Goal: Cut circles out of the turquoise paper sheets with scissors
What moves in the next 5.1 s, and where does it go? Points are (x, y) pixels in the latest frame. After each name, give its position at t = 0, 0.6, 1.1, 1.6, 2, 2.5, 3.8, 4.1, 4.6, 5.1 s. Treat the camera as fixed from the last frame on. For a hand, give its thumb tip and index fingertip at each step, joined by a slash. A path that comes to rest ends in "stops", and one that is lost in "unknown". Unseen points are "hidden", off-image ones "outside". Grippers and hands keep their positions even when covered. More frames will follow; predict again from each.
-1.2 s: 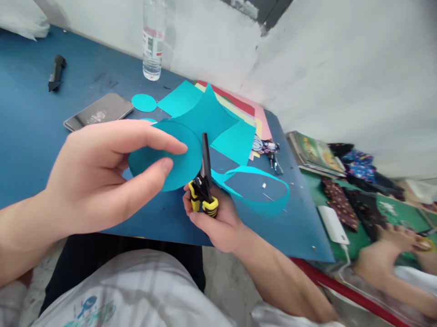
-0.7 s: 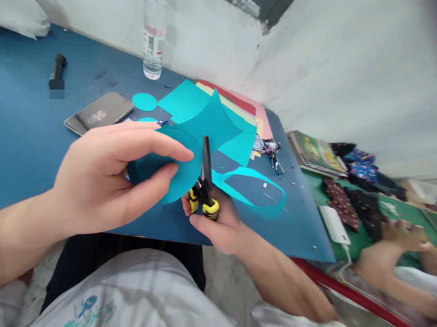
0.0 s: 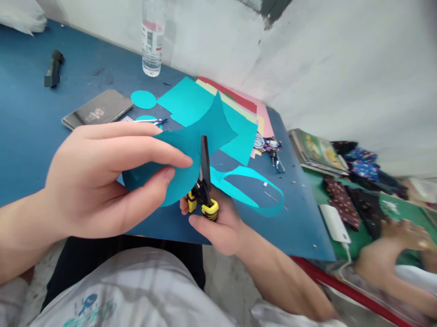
turquoise paper circle: (163, 167) (162, 170) (157, 170) (155, 170) (153, 170) (158, 164) (166, 170) stops
turquoise sheet with round cutouts: (216, 132) (215, 133) (213, 136) (213, 139) (214, 142) (222, 145) (226, 154) (224, 157) (222, 158) (223, 160)
left hand: (167, 168)/(182, 169) (182, 181)/(202, 151) (168, 170)/(180, 166) (164, 168)/(173, 172) (164, 166)/(170, 171) (199, 177)/(206, 152) (160, 167)/(186, 173) (164, 167)/(187, 177) (159, 168)/(185, 177) (171, 171)/(185, 179)
right hand: (184, 220)/(185, 205) (185, 222)/(187, 208) (186, 223)/(188, 214) (186, 222)/(186, 212) (185, 223)/(181, 209) (186, 222)/(183, 209) (185, 218)/(185, 203) stops

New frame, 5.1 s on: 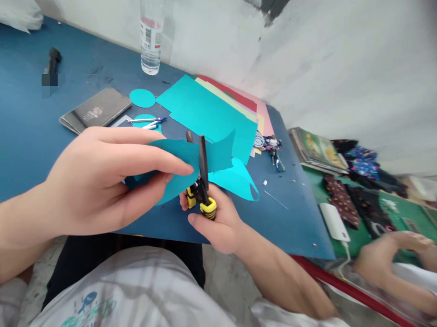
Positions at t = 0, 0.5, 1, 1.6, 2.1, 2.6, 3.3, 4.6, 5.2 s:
turquoise sheet with round cutouts: (222, 160) (223, 163) (223, 164) (222, 165) (222, 167) (221, 168) (223, 170) (223, 172) (223, 174)
left hand: (170, 171)/(184, 178) (171, 172)/(185, 176) (184, 176)/(203, 164) (170, 166)/(185, 172) (171, 167)/(187, 173) (167, 167)/(185, 173) (174, 167)/(187, 166) (174, 170)/(182, 167) (171, 173)/(185, 182)

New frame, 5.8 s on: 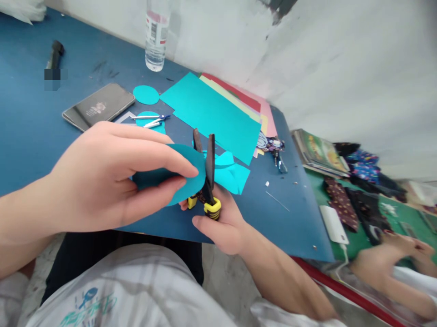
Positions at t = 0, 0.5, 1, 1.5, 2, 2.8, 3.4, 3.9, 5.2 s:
left hand: (181, 169)/(189, 182) (177, 169)/(185, 179) (172, 165)/(187, 175) (172, 168)/(189, 177) (173, 166)/(190, 175) (173, 166)/(188, 175) (170, 166)/(185, 176) (169, 171)/(185, 177) (189, 179)/(171, 120)

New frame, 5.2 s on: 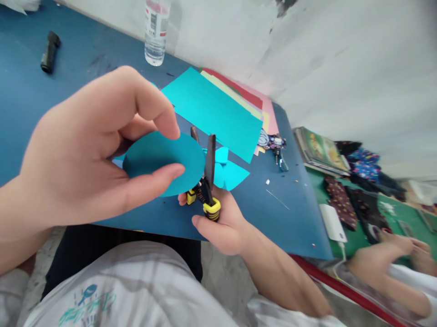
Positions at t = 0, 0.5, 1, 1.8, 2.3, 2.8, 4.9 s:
left hand: (187, 174)/(167, 109) (187, 186)/(177, 125) (179, 159)/(174, 123) (182, 170)/(177, 141) unknown

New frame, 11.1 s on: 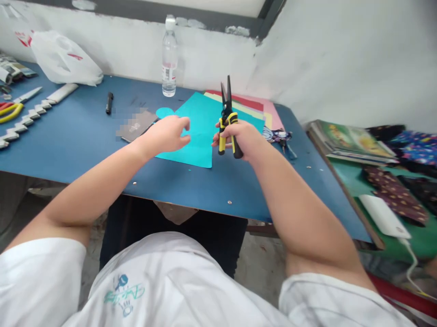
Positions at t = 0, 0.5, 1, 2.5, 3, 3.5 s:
yellow and black scissors: (227, 113) (234, 117) (238, 113) (234, 120) (231, 124) (230, 126)
turquoise sheet with round cutouts: (193, 145) (190, 143) (191, 144) (205, 177) stops
left hand: (195, 142)/(191, 134) (176, 143)/(174, 132) (181, 136)/(178, 128) (141, 119)/(136, 115) (139, 132)/(133, 130) (138, 132)/(132, 130)
right hand: (217, 138)/(218, 127) (222, 137)/(223, 126) (222, 134)/(224, 121) (234, 137)/(225, 134) (230, 140)/(222, 137) (232, 140)/(222, 139)

